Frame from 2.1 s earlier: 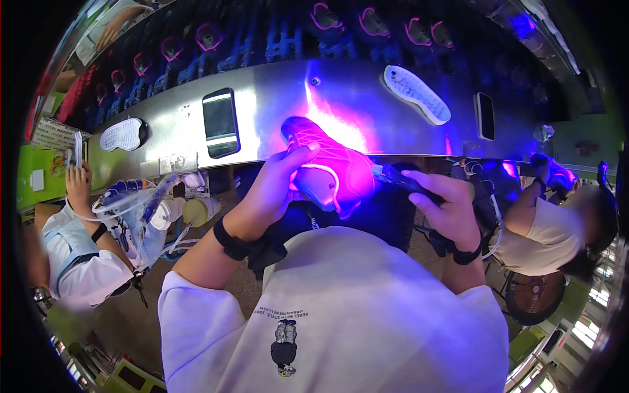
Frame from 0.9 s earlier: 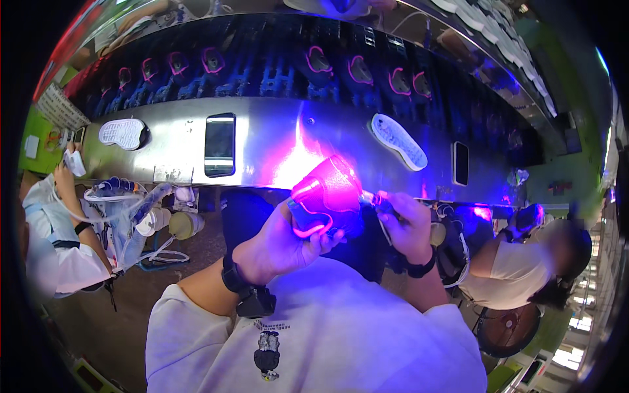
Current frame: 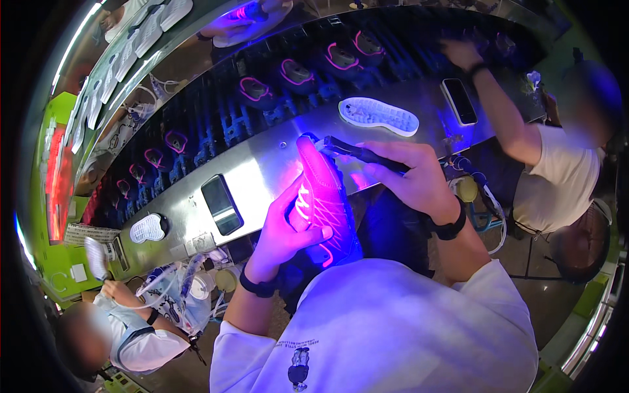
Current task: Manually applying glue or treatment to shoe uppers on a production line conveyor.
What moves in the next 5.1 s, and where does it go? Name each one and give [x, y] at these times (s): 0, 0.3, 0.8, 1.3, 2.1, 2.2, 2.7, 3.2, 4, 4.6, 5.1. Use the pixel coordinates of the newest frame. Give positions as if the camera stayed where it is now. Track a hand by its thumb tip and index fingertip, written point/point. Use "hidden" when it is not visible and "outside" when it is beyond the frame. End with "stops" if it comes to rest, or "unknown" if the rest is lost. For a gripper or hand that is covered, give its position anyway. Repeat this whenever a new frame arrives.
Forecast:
black glue brush with hose: [362, 154] [371, 158] [372, 185] [408, 149] [395, 147] [401, 148] [414, 150] [415, 153] [370, 195] [382, 208] [402, 213]
dark shoe upper with pink trim: [325, 201] [333, 199] [316, 201] [176, 141] [231, 122] stops
dark shoe upper with pink trim: [255, 92] [255, 92] [255, 92] [255, 92] [238, 101] [241, 102] [283, 101] [346, 195] [332, 216] [334, 214] [346, 207]
left hand: [331, 231]/[315, 175] [337, 226]/[324, 172] [320, 214]/[307, 173] [212, 102]/[204, 106] [243, 80]/[233, 85] [247, 85]/[235, 89] [289, 86]/[280, 77] [340, 195]/[352, 175] [345, 240]/[340, 220] [346, 238]/[342, 217] [369, 220]/[352, 190]
right hand: [371, 171]/[363, 145] [376, 173]/[370, 148] [378, 197]/[370, 176] [406, 171]/[406, 155] [396, 164]/[393, 153] [402, 164]/[399, 151] [414, 167]/[415, 153] [417, 172]/[414, 148] [372, 205]/[365, 188] [385, 217]/[376, 200] [402, 224]/[394, 206]

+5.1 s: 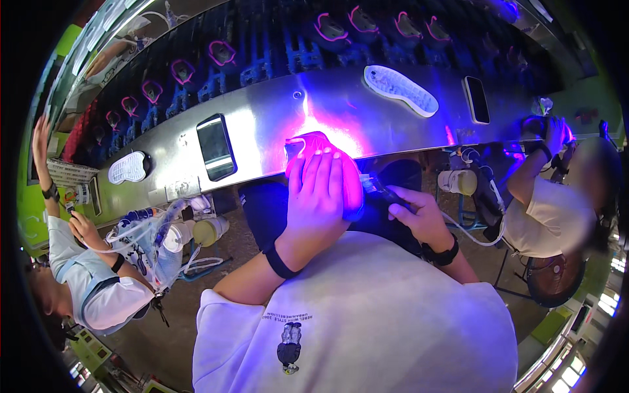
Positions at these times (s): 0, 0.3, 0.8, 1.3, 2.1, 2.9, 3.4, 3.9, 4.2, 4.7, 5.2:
black glue brush with hose: [389, 196] [402, 197] [411, 150] [386, 132] [393, 155] [399, 189] [410, 180] [407, 149] [397, 157] [377, 140] [432, 132]
dark shoe upper with pink trim: [326, 175] [342, 165] [344, 128] [323, 128] [358, 171] [333, 162] [332, 165] [338, 163] [334, 172] [318, 156] [224, 60]
left hand: [351, 196]/[337, 154] [370, 178]/[352, 133] [375, 146]/[349, 95] [321, 166]/[309, 107] [359, 186]/[351, 158] [328, 163]/[325, 152] [315, 148]/[326, 151] [308, 155]/[340, 165] [310, 161]/[361, 174] [297, 131]/[319, 130] [239, 46]/[229, 42]
right hand: [388, 209]/[382, 187] [400, 216]/[396, 193] [417, 167]/[413, 141] [389, 144]/[382, 129] [397, 172]/[389, 151] [408, 204]/[396, 183] [414, 196]/[406, 175] [417, 163]/[407, 136] [399, 170]/[389, 144] [376, 159]/[372, 134] [432, 151]/[429, 137]

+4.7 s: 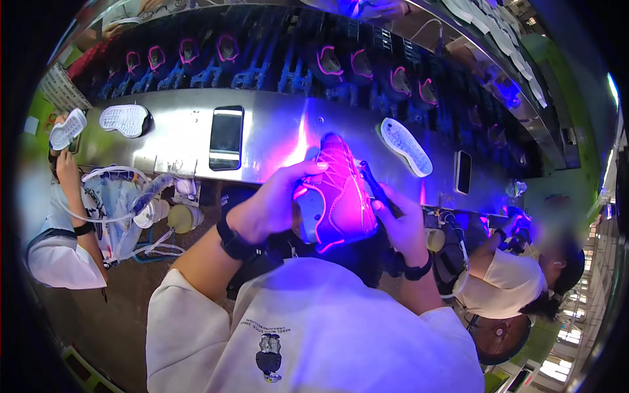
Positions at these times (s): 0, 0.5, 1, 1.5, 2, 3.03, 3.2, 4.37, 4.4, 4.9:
black glue brush with hose: [377, 190] [421, 194] [410, 183] [417, 192] [416, 192] [373, 187] [371, 195] [397, 234] [398, 235] [419, 222]
dark shoe upper with pink trim: [336, 194] [267, 52] [322, 64] stops
dark shoe upper with pink trim: [329, 64] [329, 64] [333, 67] [340, 57] [387, 125] [345, 206] [342, 206] [382, 211] [384, 212] [408, 190]
left hand: [321, 162]/[338, 167] [276, 46]/[267, 38] [328, 55]/[317, 53] [346, 42]/[342, 30] [349, 118]/[348, 96] [343, 236]/[343, 207] [338, 235]/[342, 211] [372, 224]/[380, 193] [375, 224]/[382, 192] [397, 210]/[401, 166]
right hand: [372, 206]/[375, 183] [417, 211]/[417, 197] [405, 198]/[406, 187] [412, 204]/[416, 194] [411, 205]/[414, 195] [373, 199]/[373, 185] [372, 204]/[373, 188] [395, 244]/[392, 228] [397, 245]/[394, 229] [416, 236]/[423, 217]

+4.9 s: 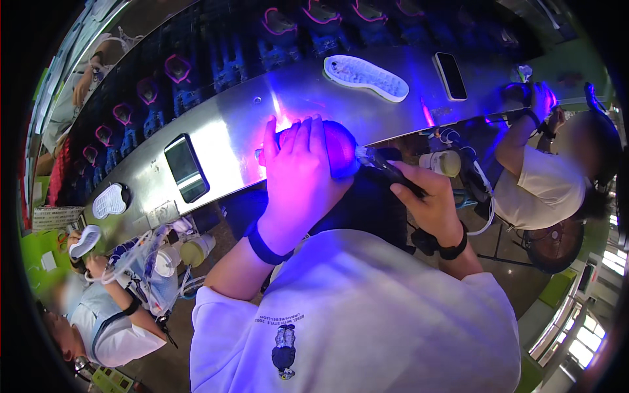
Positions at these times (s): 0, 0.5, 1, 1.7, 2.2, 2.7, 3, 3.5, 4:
black glue brush with hose: [389, 170] [370, 126] [357, 125] [378, 152] [383, 173] [379, 180] [390, 179] [385, 138] [396, 147]
dark shoe upper with pink trim: [316, 150] [306, 119] [307, 156] [333, 179] [328, 175] [296, 168] [297, 165] [301, 147] [300, 145]
left hand: [351, 168]/[319, 115] [297, 161]/[276, 103] [323, 210]/[307, 144] [337, 198]/[329, 165] [328, 179]/[319, 164] [295, 170]/[292, 156] [287, 154]/[291, 156] [304, 147]/[289, 124] [288, 140]/[284, 128]
right hand: [394, 189]/[392, 161] [365, 145]/[361, 121] [367, 142]/[355, 119] [384, 167]/[375, 144] [388, 188]/[379, 166] [391, 195]/[378, 175] [394, 195]/[385, 174] [400, 149]/[388, 123] [403, 165]/[392, 140]

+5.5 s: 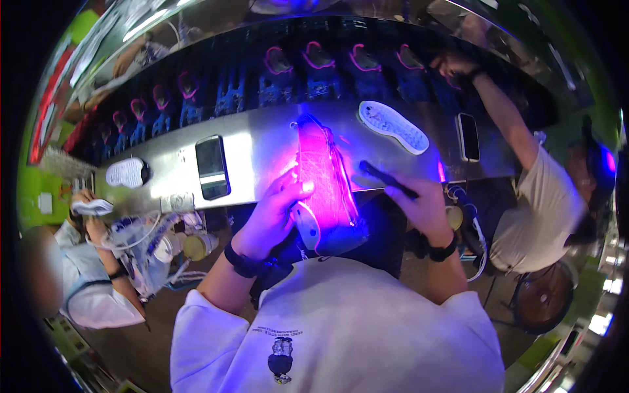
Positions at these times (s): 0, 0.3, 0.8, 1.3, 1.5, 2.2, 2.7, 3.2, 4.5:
black glue brush with hose: [386, 179] [387, 156] [373, 179] [374, 201] [410, 176] [412, 169] [411, 166] [422, 179] [362, 205]
dark shoe upper with pink trim: [326, 189] [329, 195] [317, 208] [306, 185] [263, 115] [255, 71] hidden hidden [236, 74]
dark shoe upper with pink trim: [278, 65] [278, 65] [278, 65] [278, 65] [278, 65] [278, 65] [258, 70] [294, 86] [310, 207]
left hand: [304, 184]/[322, 170] [322, 227]/[323, 170] [313, 229]/[307, 180] [303, 190]/[297, 154] [257, 102]/[242, 98] [282, 41]/[273, 38] [266, 37]/[252, 31] [284, 64]/[288, 62] [321, 236]/[321, 215]
right hand: [389, 192]/[391, 172] [389, 173]/[391, 146] [378, 196]/[378, 169] [374, 218]/[370, 195] [402, 195]/[405, 175] [406, 186]/[408, 170] [407, 182]/[409, 165] [417, 194]/[421, 179] [363, 215]/[360, 199]

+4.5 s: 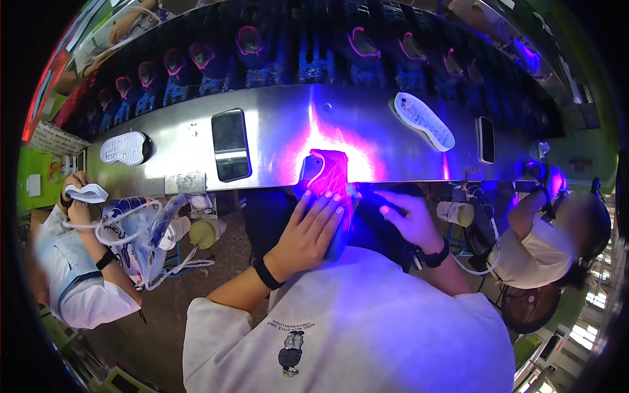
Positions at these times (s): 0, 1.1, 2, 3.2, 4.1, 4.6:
black glue brush with hose: [378, 200] [409, 230] [425, 158] [421, 206] [427, 213] [444, 177]
dark shoe upper with pink trim: [324, 199] [382, 202] [381, 130] [398, 187] [371, 182] [393, 171]
left hand: [334, 233]/[338, 209] [385, 216]/[384, 179] [360, 170]/[360, 111] [387, 189]/[373, 174] [355, 173]/[346, 166] [356, 154]/[370, 165]
right hand: [380, 211]/[377, 194] [408, 243]/[403, 225] [420, 172]/[422, 152] [422, 219]/[419, 199] [430, 227]/[426, 208] [450, 191]/[448, 169]

